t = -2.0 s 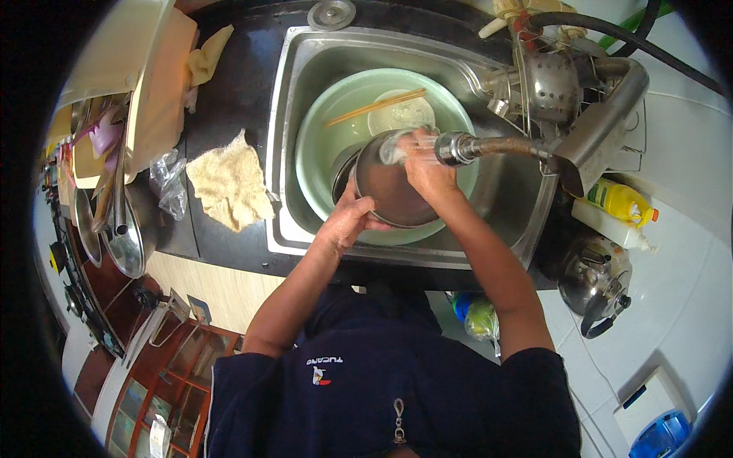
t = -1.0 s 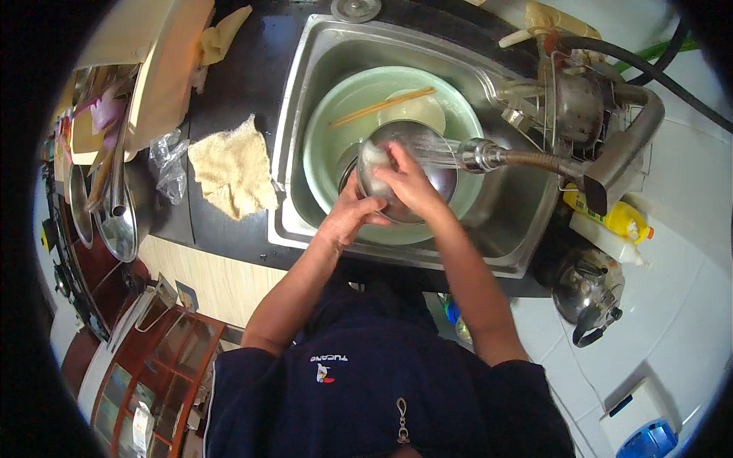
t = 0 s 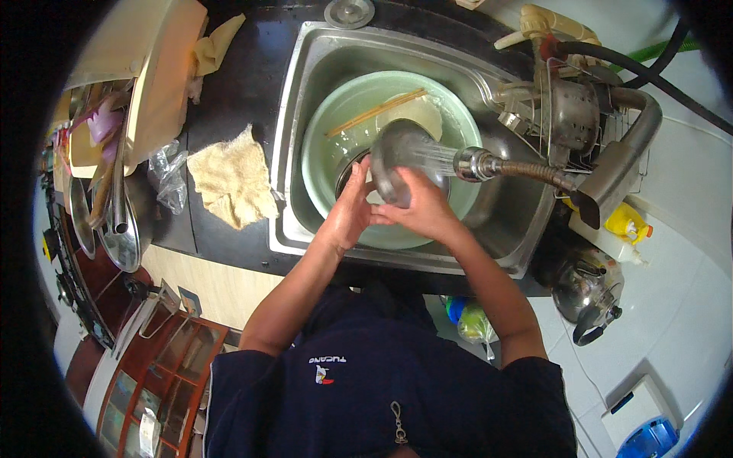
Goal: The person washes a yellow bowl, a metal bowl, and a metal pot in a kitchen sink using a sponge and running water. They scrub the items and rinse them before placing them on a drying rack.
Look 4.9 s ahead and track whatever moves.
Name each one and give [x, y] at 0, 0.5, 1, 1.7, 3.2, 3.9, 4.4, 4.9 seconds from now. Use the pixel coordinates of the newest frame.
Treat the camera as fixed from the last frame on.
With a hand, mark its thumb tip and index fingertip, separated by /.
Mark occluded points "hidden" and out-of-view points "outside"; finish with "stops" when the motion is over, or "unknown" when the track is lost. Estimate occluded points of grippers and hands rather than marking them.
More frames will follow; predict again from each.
stainless steel bowl: [408, 161] [414, 176] [411, 154] [433, 190] [400, 160] [402, 181] [403, 166] [390, 161]
white mesh sponge: [393, 187] [419, 184] [444, 181] [449, 143] hidden [430, 160] [444, 195] [444, 193]
left hand: [360, 166]/[379, 160] [368, 157]/[387, 153] [410, 186]/[416, 174] [416, 222]/[425, 210] [341, 153]/[363, 146] [372, 148]/[372, 183] [352, 142]/[371, 151] [334, 149]/[358, 147]
right hand: [383, 207]/[393, 171] [476, 151]/[448, 150] [463, 175]/[466, 166] [435, 142]/[450, 131] [470, 150]/[454, 130] [422, 149]/[423, 131] [383, 181]/[386, 152] [388, 181]/[390, 150]

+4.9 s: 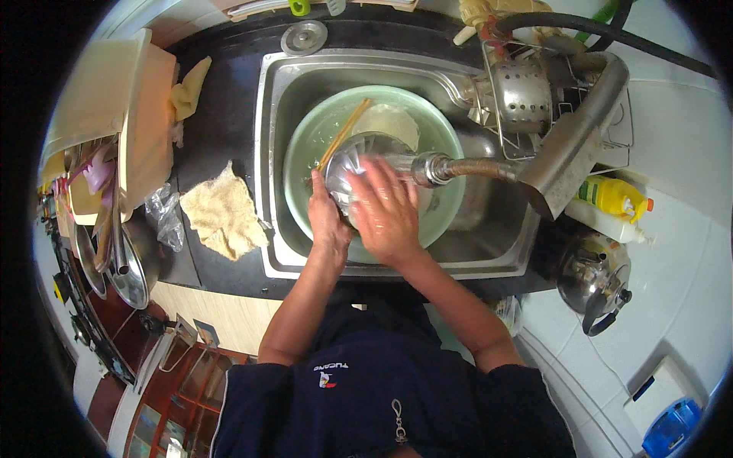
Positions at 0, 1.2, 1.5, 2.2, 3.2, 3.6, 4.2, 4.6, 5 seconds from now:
stainless steel bowl: [369, 176] [365, 172] [371, 175] [366, 170] [381, 167] [390, 175] [376, 159] [394, 170] [387, 151]
white mesh sponge: [419, 202] [404, 147] [401, 135] [392, 185] [441, 177] [439, 168] [397, 188] hidden hidden
left hand: [312, 172]/[336, 167] [312, 161]/[337, 161] [314, 153]/[341, 155] [310, 160]/[339, 153] [310, 159]/[347, 152] [347, 139]/[362, 148] [340, 172]/[351, 158] [367, 185]/[376, 175] [377, 213]/[406, 195]
right hand: [362, 197]/[359, 167] [370, 196]/[368, 163] [401, 128]/[406, 111] [389, 182]/[397, 155] [444, 154]/[427, 138] [436, 146]/[424, 127] [399, 167]/[407, 139] [449, 129]/[423, 123] [418, 167]/[431, 149]

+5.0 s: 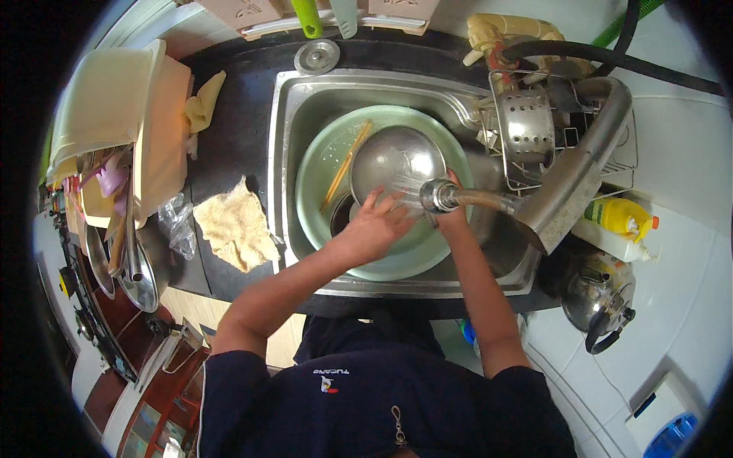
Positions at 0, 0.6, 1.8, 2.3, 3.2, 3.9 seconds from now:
stainless steel bowl: [397, 171] [410, 197] [400, 167] [324, 264] [115, 159] [145, 135]
white mesh sponge: hidden hidden [476, 231] [453, 230] [405, 228] [424, 251]
left hand: [386, 232]/[414, 215] [376, 210]/[365, 177] [354, 186]/[376, 153] [281, 243]/[287, 231] [80, 157]/[84, 144] [131, 127]/[131, 117]
right hand: [427, 186]/[441, 168] [442, 199]/[457, 165] [498, 220]/[492, 210] [477, 211]/[466, 201] [421, 214]/[411, 206] [440, 230]/[432, 221]

